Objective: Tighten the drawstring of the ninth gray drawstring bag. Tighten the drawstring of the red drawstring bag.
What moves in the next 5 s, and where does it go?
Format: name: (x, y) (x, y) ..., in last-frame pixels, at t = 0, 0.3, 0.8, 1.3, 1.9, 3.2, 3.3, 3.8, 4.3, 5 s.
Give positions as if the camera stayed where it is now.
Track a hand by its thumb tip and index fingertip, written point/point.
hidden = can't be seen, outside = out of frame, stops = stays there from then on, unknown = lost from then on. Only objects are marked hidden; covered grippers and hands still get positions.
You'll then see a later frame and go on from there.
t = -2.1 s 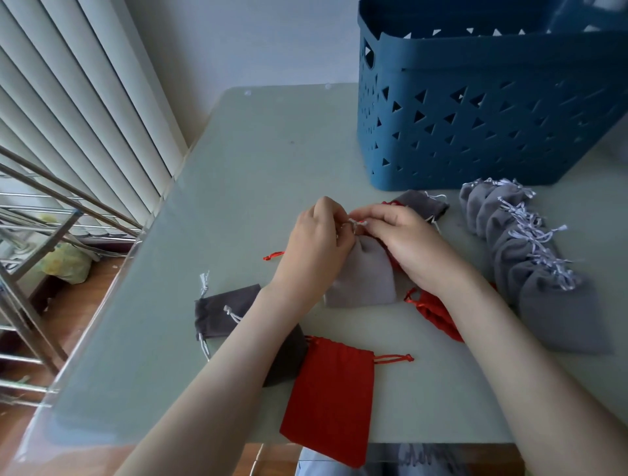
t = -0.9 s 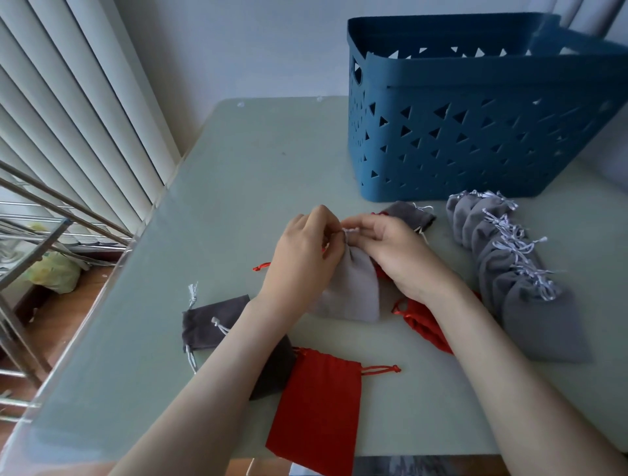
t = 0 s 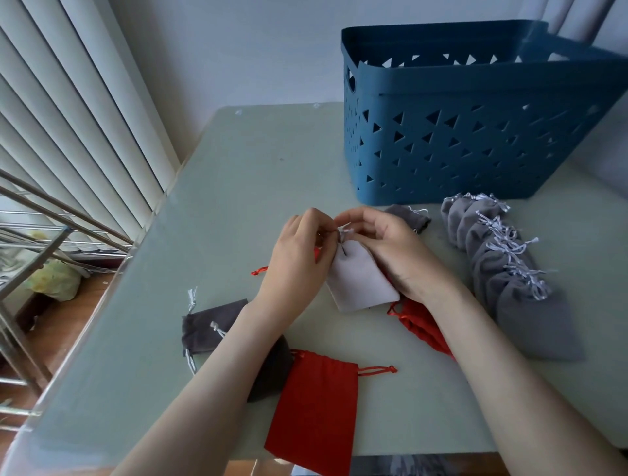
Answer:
light gray drawstring bag: (358, 278) (360, 280) (355, 279) (349, 273) (354, 269) (497, 300) (497, 303) (524, 293) stops
red drawstring bag: hidden hidden hidden hidden hidden (382, 247) (382, 247) (382, 247) (361, 242) (334, 248)
left hand: (329, 232)/(328, 233) (334, 235)/(333, 233) (325, 231)/(324, 232) (313, 227)/(318, 217) (319, 213)/(320, 208) (492, 298)/(493, 273) (490, 290)/(486, 267) (381, 264)/(383, 235) (348, 260)/(353, 260) (305, 199)/(330, 220)
right hand: (337, 235)/(331, 224) (345, 231)/(332, 225) (337, 233)/(332, 229) (339, 230)/(339, 237) (331, 235)/(336, 227) (512, 290)/(514, 261) (516, 283)/(522, 255) (438, 260)/(430, 230) (371, 238)/(380, 224) (355, 206)/(334, 218)

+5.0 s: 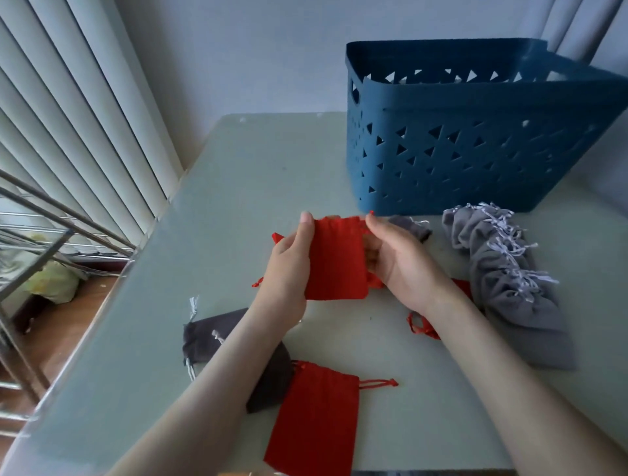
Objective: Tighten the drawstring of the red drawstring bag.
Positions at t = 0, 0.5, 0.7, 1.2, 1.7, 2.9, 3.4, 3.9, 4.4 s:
red drawstring bag: (337, 258) (362, 264) (365, 268) (360, 260) (358, 267) (358, 274) (353, 283) (353, 271) (373, 299)
left hand: (308, 210)/(333, 230) (313, 222)/(356, 226) (319, 220)/(354, 223) (297, 218)/(311, 237) (292, 211)/(314, 226) (365, 258)/(361, 258) (344, 235)/(332, 276) (321, 230)/(337, 244) (332, 246)/(343, 245)
right hand: (358, 217)/(337, 229) (375, 217)/(365, 221) (373, 220)/(365, 224) (400, 216)/(392, 223) (395, 216)/(391, 224) (351, 237)/(339, 230) (336, 248)/(325, 234) (337, 250)/(338, 238) (345, 251)/(346, 257)

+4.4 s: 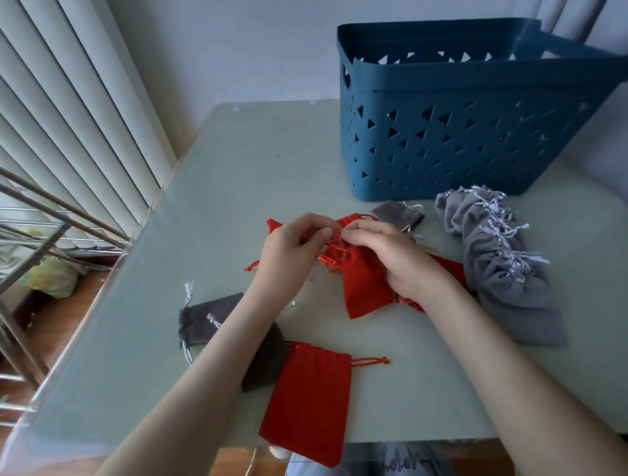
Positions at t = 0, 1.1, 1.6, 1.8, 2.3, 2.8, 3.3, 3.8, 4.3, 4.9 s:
red drawstring bag: (365, 281) (347, 259) (353, 265) (348, 263) (321, 271) (321, 284) (335, 278) (338, 274) stops
left hand: (325, 231)/(336, 228) (307, 220)/(308, 235) (311, 217)/(312, 251) (316, 210)/(317, 248) (321, 212)/(319, 219) (330, 221)/(328, 240) (329, 222)/(324, 253) (330, 231)/(330, 245) (327, 230)/(334, 243) (325, 229)/(324, 227)
right hand: (338, 235)/(338, 240) (370, 203)/(365, 209) (379, 207)/(376, 196) (359, 207)/(346, 205) (331, 238)/(326, 239) (329, 236)/(342, 239) (336, 228)/(348, 231) (339, 220)/(329, 224) (340, 233)/(345, 248) (339, 229)/(330, 231)

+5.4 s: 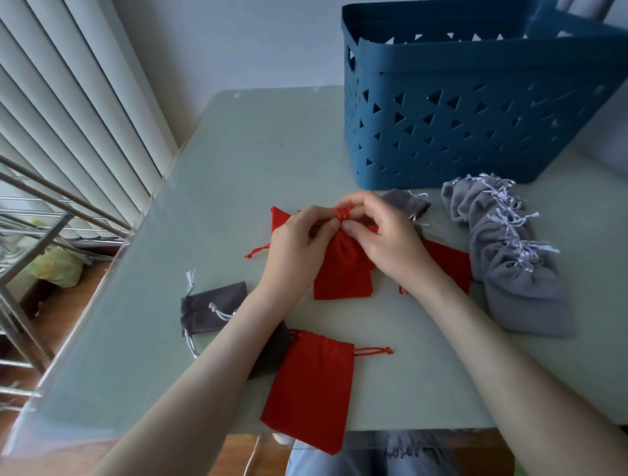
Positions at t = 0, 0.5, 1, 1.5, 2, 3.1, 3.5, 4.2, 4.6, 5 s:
red drawstring bag: (343, 266) (340, 269) (346, 268) (341, 265) (357, 262) (352, 265) (337, 260) (352, 267) (337, 268) (342, 265)
left hand: (333, 220)/(338, 214) (333, 217)/(335, 229) (334, 224)/(337, 224) (335, 217)/(340, 219) (339, 214)/(348, 216) (335, 234)/(338, 234) (323, 226)/(324, 224) (332, 223)/(330, 221) stops
right hand: (341, 222)/(335, 206) (338, 226)/(345, 223) (338, 222)/(351, 207) (338, 220)/(336, 224) (344, 214)/(341, 219) (340, 232)/(339, 230) (345, 222)/(332, 224) (343, 220)/(333, 212) (344, 222)/(334, 217) (344, 216)/(337, 218)

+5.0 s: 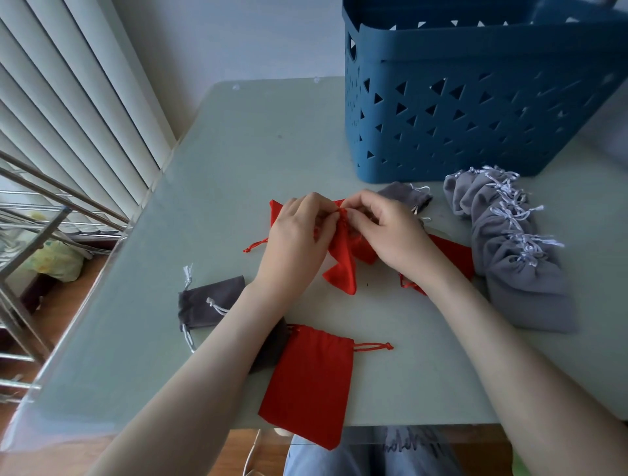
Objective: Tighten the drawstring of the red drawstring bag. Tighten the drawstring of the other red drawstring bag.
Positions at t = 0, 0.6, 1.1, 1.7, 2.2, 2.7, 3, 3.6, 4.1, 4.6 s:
red drawstring bag: (341, 259) (352, 247) (389, 228) (576, 226) stops
red drawstring bag: (452, 257) (452, 257) (452, 257) (452, 257) (452, 257) (452, 257) (446, 283) (395, 176) (348, 225) (353, 230)
left hand: (330, 213)/(327, 214) (322, 205)/(317, 218) (373, 170)/(355, 186) (493, 194)/(479, 205) (419, 193)/(424, 190) (347, 213)/(347, 213) (373, 223)/(372, 231) (355, 254)/(377, 235) (333, 189)/(347, 194) (318, 190)/(351, 195)
right hand: (344, 209)/(337, 211) (358, 210)/(359, 213) (378, 201)/(374, 178) (575, 204)/(567, 191) (550, 180)/(543, 162) (396, 282)/(390, 212) (400, 265)/(405, 206) (407, 185)/(413, 177) (358, 186)/(338, 197) (375, 183)/(362, 190)

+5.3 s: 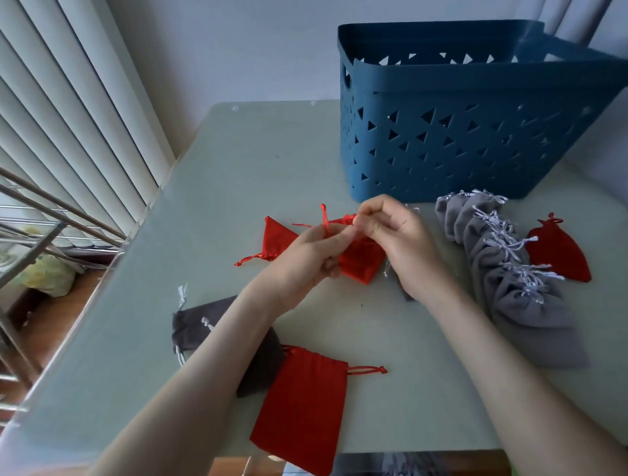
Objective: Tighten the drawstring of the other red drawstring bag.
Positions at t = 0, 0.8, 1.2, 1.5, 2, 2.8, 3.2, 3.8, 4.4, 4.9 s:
red drawstring bag: (359, 256) (358, 261) (357, 260) (350, 257) (376, 285) (354, 260) (353, 252) (367, 281) (326, 279) (338, 270)
left hand: (356, 227)/(353, 242) (339, 224)/(340, 269) (328, 219)/(345, 251) (327, 209)/(342, 228) (339, 236)/(332, 241) (315, 212)/(312, 225) (327, 210)/(323, 224) (334, 212)/(330, 215) (338, 220)/(337, 230) (349, 243)/(343, 252)
right hand: (352, 218)/(355, 218) (332, 238)/(331, 226) (339, 233)/(342, 229) (336, 238)/(346, 204) (345, 236)/(344, 214) (367, 219)/(360, 226) (376, 211)/(364, 197) (345, 220)/(331, 229) (342, 229)/(339, 230) (342, 229)/(341, 234)

